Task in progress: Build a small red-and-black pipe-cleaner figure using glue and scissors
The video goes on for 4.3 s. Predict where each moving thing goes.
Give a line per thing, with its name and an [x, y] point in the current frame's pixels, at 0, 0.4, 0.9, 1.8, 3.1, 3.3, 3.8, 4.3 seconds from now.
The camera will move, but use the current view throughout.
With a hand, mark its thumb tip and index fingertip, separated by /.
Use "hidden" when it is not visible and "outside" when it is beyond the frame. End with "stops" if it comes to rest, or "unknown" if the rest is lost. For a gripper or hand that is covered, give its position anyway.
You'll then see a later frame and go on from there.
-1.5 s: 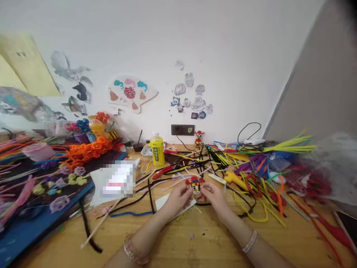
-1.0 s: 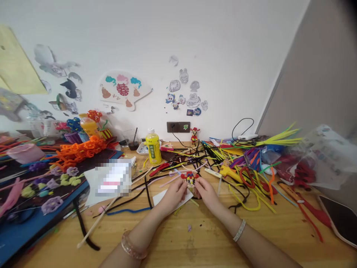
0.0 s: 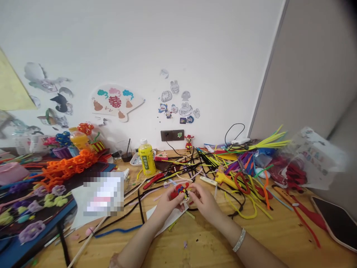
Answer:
small red-and-black pipe-cleaner figure: [183, 191] [179, 191] [178, 193] [179, 194] [179, 198] stops
left hand: [185, 194]/[185, 189] [184, 193]/[182, 188] [185, 193]/[183, 190] [187, 196]/[183, 189] [184, 200]/[183, 196] [184, 200]/[183, 196] [185, 198]/[186, 195] [185, 200]/[186, 198]

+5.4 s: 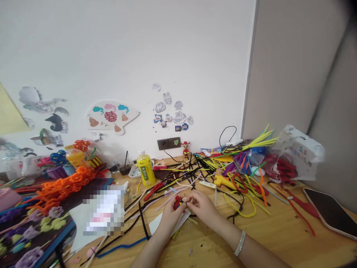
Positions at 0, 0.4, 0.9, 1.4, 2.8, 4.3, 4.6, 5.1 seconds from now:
small red-and-black pipe-cleaner figure: [178, 203] [179, 204] [177, 202] [177, 203] hidden [165, 192] stops
red-handled scissors: [237, 182] [237, 182] [237, 182] [237, 182] [237, 163] [201, 196] stops
right hand: [190, 203]/[187, 204] [189, 205]/[188, 206] [187, 203]/[186, 203] [188, 204]/[186, 202] [236, 166]/[236, 157] [209, 203]/[201, 193] [203, 211]/[200, 195] [202, 213]/[199, 197]

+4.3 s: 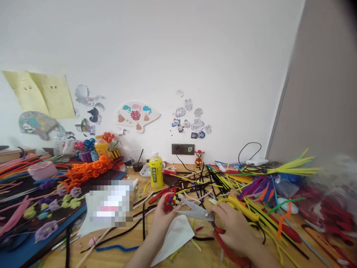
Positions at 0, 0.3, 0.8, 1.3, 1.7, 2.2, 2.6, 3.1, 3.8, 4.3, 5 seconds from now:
small red-and-black pipe-cleaner figure: [171, 200] [171, 201] [170, 201] [170, 201] [170, 202] [170, 201] [169, 203] [170, 205] [171, 205] [171, 205] [172, 208]
red-handled scissors: [210, 217] [210, 218] [209, 218] [208, 217] [207, 222] [208, 225] [206, 220] [206, 218] [206, 223] [206, 222] [204, 218]
left hand: [180, 204]/[174, 194] [180, 205]/[174, 194] [180, 203]/[173, 194] [179, 204]/[173, 194] [178, 204]/[172, 195] [179, 204]/[173, 194] [180, 205]/[174, 196] [181, 208]/[177, 199] [183, 207]/[178, 200] [183, 207]/[178, 202] [183, 212]/[179, 201]
right hand: [218, 227]/[210, 212] [209, 236]/[208, 214] [209, 237]/[207, 217] [208, 236]/[205, 215] [205, 239]/[203, 217] [206, 230]/[205, 226] [206, 229]/[203, 218] [205, 226]/[205, 214] [205, 232]/[205, 225] [204, 229]/[204, 222] [204, 227]/[204, 214]

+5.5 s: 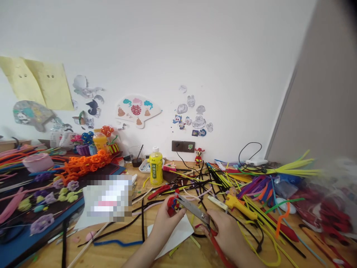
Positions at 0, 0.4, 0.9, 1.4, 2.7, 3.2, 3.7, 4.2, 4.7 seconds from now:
small red-and-black pipe-cleaner figure: [173, 205] [175, 205] [176, 205] [176, 205] [191, 220] stops
red-handled scissors: [205, 220] [206, 219] [220, 205] [217, 205] [224, 208] stops
left hand: [185, 208]/[180, 198] [188, 209]/[182, 200] [184, 204]/[181, 202] [179, 196]/[178, 200] [199, 227]/[198, 215] [198, 227]/[198, 215] [198, 226]/[197, 217] [199, 223]/[195, 215] [204, 225]/[197, 217]
right hand: [203, 225]/[207, 222] [205, 221]/[207, 218] [221, 206]/[220, 203] [225, 210]/[219, 206] [203, 220]/[204, 223] [203, 218]/[203, 224] [204, 216]/[204, 223] [200, 212]/[201, 216] [199, 212]/[199, 216]

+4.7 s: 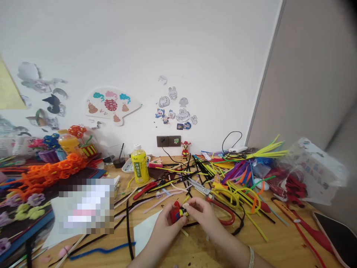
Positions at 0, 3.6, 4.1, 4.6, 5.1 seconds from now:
small red-and-black pipe-cleaner figure: [178, 214] [170, 224] [162, 201] [160, 197] [163, 196]
left hand: [189, 217]/[183, 210] [168, 240]/[174, 212] [162, 195]/[160, 205] [159, 192]/[157, 198] [162, 196]/[165, 190]

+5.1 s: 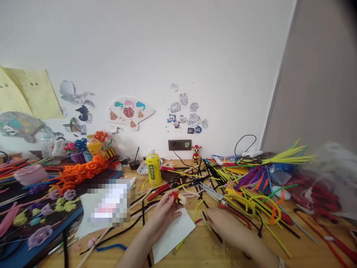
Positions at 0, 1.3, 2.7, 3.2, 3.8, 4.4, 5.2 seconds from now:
small red-and-black pipe-cleaner figure: [177, 197] [194, 211] stops
left hand: [176, 197]/[178, 192] [199, 223]/[198, 205] [194, 212]/[195, 200] [194, 213]/[196, 201] [196, 215]/[197, 202] stops
right hand: [210, 220]/[207, 225] [199, 218]/[204, 229] [201, 212]/[201, 216] [202, 212]/[202, 215] [202, 213]/[202, 215] [200, 216]/[199, 219] [201, 214]/[200, 218]

